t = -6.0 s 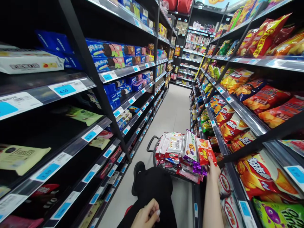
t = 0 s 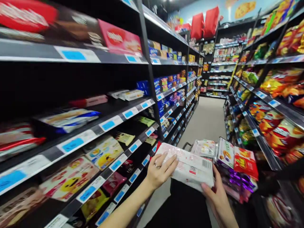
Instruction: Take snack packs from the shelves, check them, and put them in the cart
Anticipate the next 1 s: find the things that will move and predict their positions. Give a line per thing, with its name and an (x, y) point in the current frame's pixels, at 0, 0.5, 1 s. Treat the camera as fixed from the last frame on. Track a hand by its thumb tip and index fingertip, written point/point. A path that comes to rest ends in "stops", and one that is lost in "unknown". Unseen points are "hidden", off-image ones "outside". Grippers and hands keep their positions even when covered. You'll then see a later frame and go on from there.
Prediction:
white strawberry fruit pie pack with red ends: (185, 167) (188, 173) (192, 174)
left hand: (170, 165)/(176, 161) (196, 184)/(201, 171) (210, 189)/(212, 178)
right hand: (206, 181)/(210, 163) (209, 183)/(211, 174) (216, 187)/(213, 193)

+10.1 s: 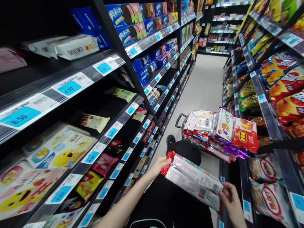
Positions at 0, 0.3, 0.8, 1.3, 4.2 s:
right hand: (218, 190)/(222, 184) (219, 192)/(219, 186) (229, 194)/(232, 193) (218, 185)/(218, 183) (235, 135)/(252, 135)

